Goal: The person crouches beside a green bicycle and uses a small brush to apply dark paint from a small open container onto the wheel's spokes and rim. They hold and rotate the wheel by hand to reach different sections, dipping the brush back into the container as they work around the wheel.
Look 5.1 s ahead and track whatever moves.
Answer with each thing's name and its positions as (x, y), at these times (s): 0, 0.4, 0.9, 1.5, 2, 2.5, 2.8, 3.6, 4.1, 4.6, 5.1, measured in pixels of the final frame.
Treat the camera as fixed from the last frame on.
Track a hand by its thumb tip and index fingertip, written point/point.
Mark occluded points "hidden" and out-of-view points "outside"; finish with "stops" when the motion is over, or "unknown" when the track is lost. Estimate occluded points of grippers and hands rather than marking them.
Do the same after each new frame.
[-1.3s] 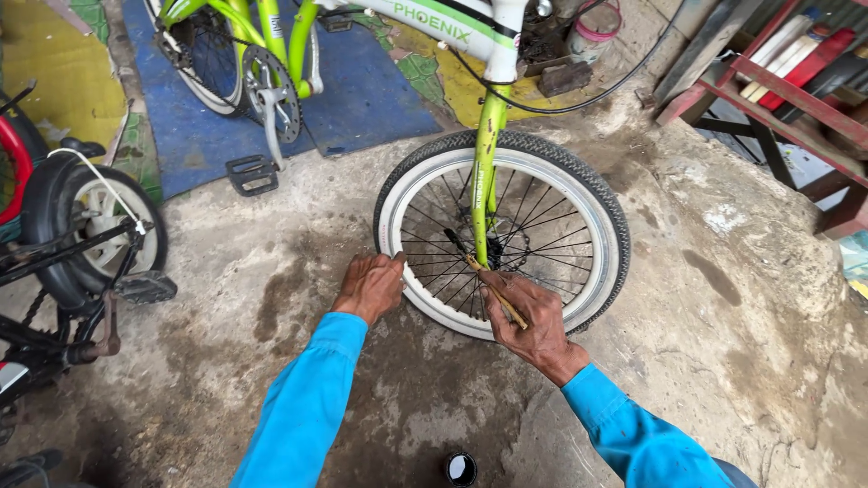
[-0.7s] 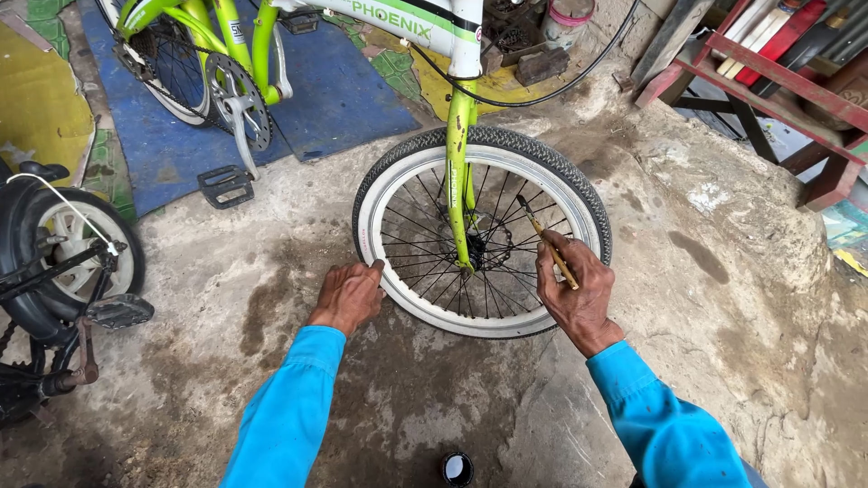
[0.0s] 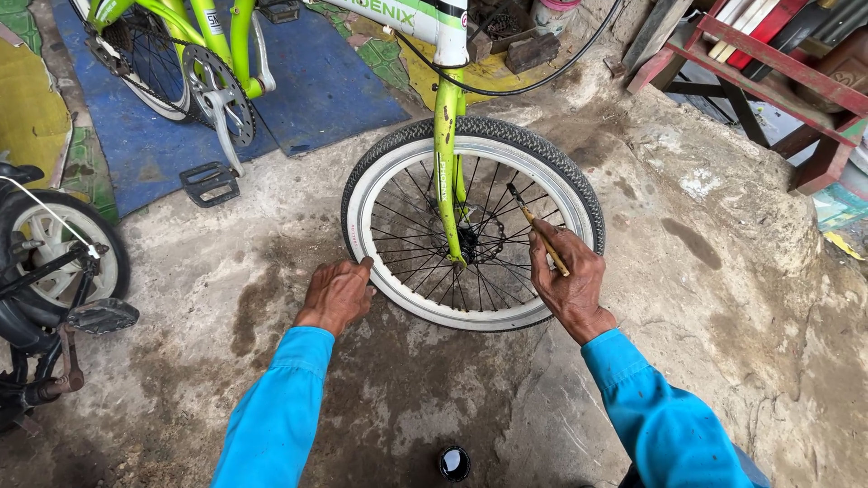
small wooden-handled paintbrush: (538, 230) (539, 231) (546, 226) (556, 234) (542, 244) (524, 231) (505, 217) (577, 258) (571, 258) (552, 270) (569, 265)
left hand: (372, 286)/(369, 259) (376, 287)/(373, 256) (376, 289)/(374, 265) (378, 289)/(375, 266) (382, 289)/(379, 264) (383, 289)/(381, 262) (385, 288)/(383, 258) (453, 260)/(454, 212) (458, 261)/(457, 208) (455, 260)/(455, 209) (449, 259)/(452, 209)
right hand: (533, 235)/(535, 221) (533, 234)/(535, 220) (537, 234)/(542, 217) (548, 237)/(552, 226) (539, 243)/(541, 234) (518, 239)/(520, 224) (498, 226)/(499, 209) (571, 257)/(571, 251) (564, 260)/(565, 252) (551, 269)/(549, 258) (561, 267)/(563, 254)

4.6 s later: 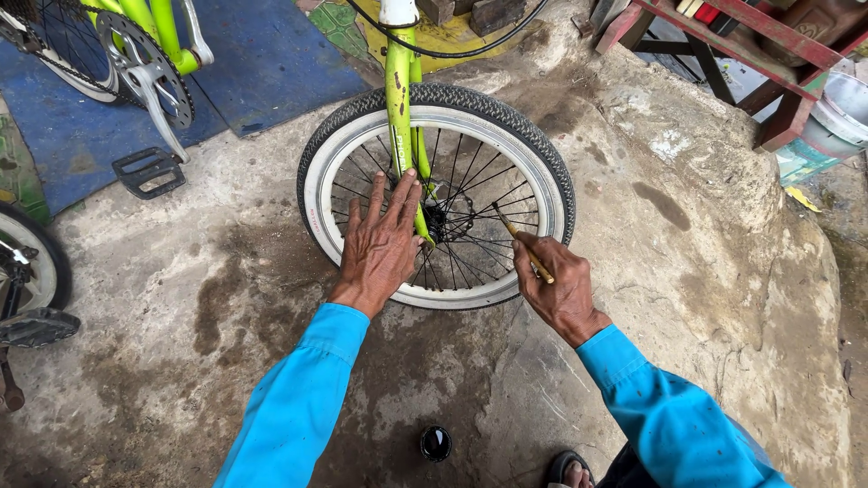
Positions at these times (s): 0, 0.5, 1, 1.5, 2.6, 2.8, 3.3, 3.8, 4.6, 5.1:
small wooden-handled paintbrush: (522, 244) (539, 237) (549, 232) (548, 230) (530, 245) (530, 244) (496, 256) (481, 287) (435, 272) (392, 263)
left hand: (422, 238)/(419, 185) (416, 238)/(416, 185) (414, 237)/(416, 185) (412, 237)/(416, 185) (407, 235)/(415, 185) (407, 237)/(413, 186) (365, 244)/(376, 178) (319, 248)/(306, 191) (300, 254)/(284, 200) (291, 265)/(275, 208)
right hand: (521, 244)/(518, 232) (531, 240)/(532, 227) (539, 236)/(545, 219) (539, 235)/(545, 219) (523, 250)/(526, 237) (523, 248)/(524, 235) (490, 265)/(490, 249) (473, 284)/(470, 277) (429, 276)/(421, 262) (393, 270)/(384, 253)

